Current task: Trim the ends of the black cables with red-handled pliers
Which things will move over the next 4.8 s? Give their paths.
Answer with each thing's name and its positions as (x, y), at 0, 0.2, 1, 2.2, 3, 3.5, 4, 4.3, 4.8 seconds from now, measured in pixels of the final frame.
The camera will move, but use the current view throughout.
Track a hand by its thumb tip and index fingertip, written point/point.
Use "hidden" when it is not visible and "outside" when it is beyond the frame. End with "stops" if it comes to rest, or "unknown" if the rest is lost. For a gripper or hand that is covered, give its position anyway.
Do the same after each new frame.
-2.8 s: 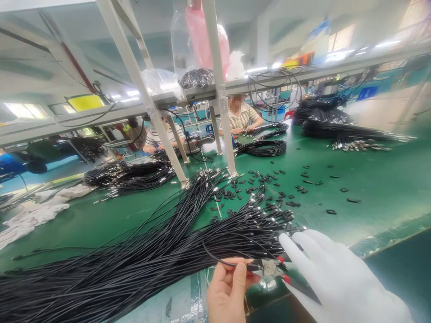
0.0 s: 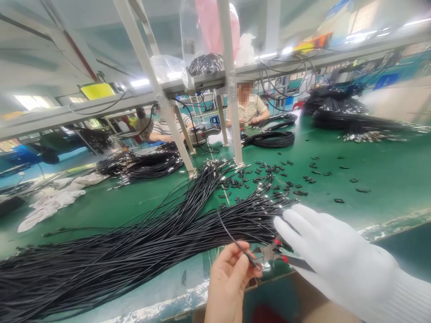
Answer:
red-handled pliers: (279, 253) (278, 256) (273, 259) (262, 242) (259, 245) (258, 239) (271, 247) (265, 239) (257, 237)
black cable: (234, 240) (238, 242) (234, 246) (208, 239) (205, 237) (204, 236) (218, 240) (213, 246) (218, 253)
left hand: (251, 252)/(248, 245) (255, 256)/(254, 251) (255, 265)/(255, 265) (233, 241)/(228, 242) (228, 238)/(226, 239) (229, 233)/(227, 238) (246, 246)/(240, 241) (239, 236)/(236, 234) (229, 237)/(234, 228)
right hand: (287, 244)/(277, 222) (283, 248)/(277, 228) (291, 235)/(289, 248) (276, 239)/(268, 218) (267, 244)/(265, 231) (268, 235)/(267, 225) (283, 241)/(284, 241) (284, 240)/(272, 230) (273, 234)/(265, 231)

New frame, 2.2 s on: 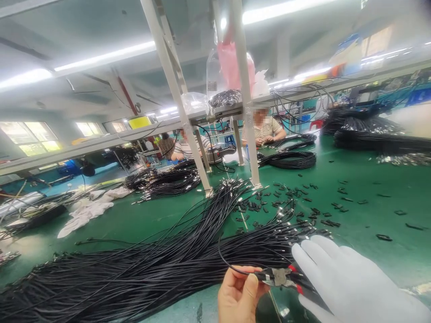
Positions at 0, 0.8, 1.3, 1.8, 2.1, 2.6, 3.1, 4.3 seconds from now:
red-handled pliers: (291, 279) (288, 283) (286, 275) (303, 287) (294, 275) (284, 272) (283, 274) (322, 313)
black cable: (230, 266) (227, 264) (226, 262) (241, 269) (234, 275) (240, 285) (240, 284) (263, 281)
left hand: (259, 273)/(252, 273) (252, 268)/(249, 269) (253, 263)/(250, 268) (273, 281)/(264, 273) (264, 267)/(260, 264) (252, 268)/(257, 257) (252, 264)/(256, 255) (278, 291)/(278, 305)
right hand: (308, 277)/(296, 250) (298, 282)/(294, 265) (298, 271)/(295, 258) (317, 282)/(319, 282) (319, 281)/(302, 266) (303, 271)/(293, 265) (310, 272)/(299, 278) (338, 296)/(312, 274)

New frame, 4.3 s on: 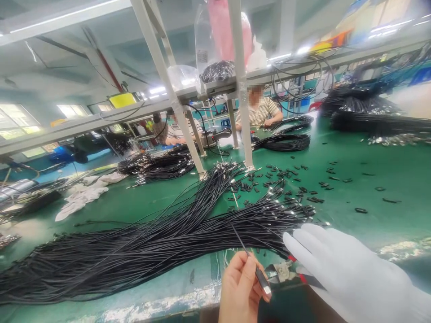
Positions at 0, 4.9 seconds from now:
red-handled pliers: (294, 272) (271, 268)
black cable: (245, 249) (250, 263)
left hand: (256, 256)/(257, 268) (239, 299)/outside
right hand: (310, 258)/(289, 242) (280, 261)/(282, 258)

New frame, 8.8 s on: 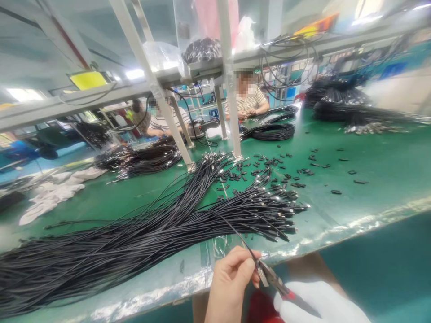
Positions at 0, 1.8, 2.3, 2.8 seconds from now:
black cable: (241, 240) (229, 252) (231, 246) (229, 248)
left hand: (257, 257)/(264, 256) (256, 250)/(256, 263) (255, 250)/(256, 250) (255, 248)/(254, 250)

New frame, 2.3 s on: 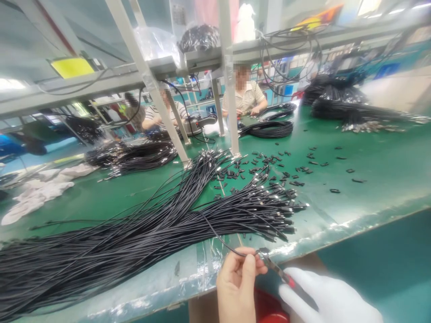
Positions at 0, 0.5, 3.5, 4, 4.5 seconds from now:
red-handled pliers: hidden (284, 267) hidden hidden (271, 244)
black cable: (229, 249) (227, 250) (212, 247) stops
left hand: (254, 254)/(254, 252) (254, 251)/(252, 251) (238, 245)/(234, 242) (239, 242)/(237, 239) (240, 242)/(238, 234)

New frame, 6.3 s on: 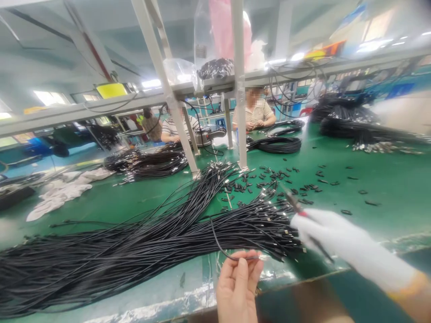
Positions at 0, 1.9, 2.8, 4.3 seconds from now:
red-handled pliers: hidden (331, 202) (336, 201) (315, 253)
black cable: hidden (200, 179) (188, 202) (249, 244)
left hand: (247, 259)/(245, 257) (228, 166)/(224, 161) (218, 204)/(217, 207) (275, 247)/(274, 249)

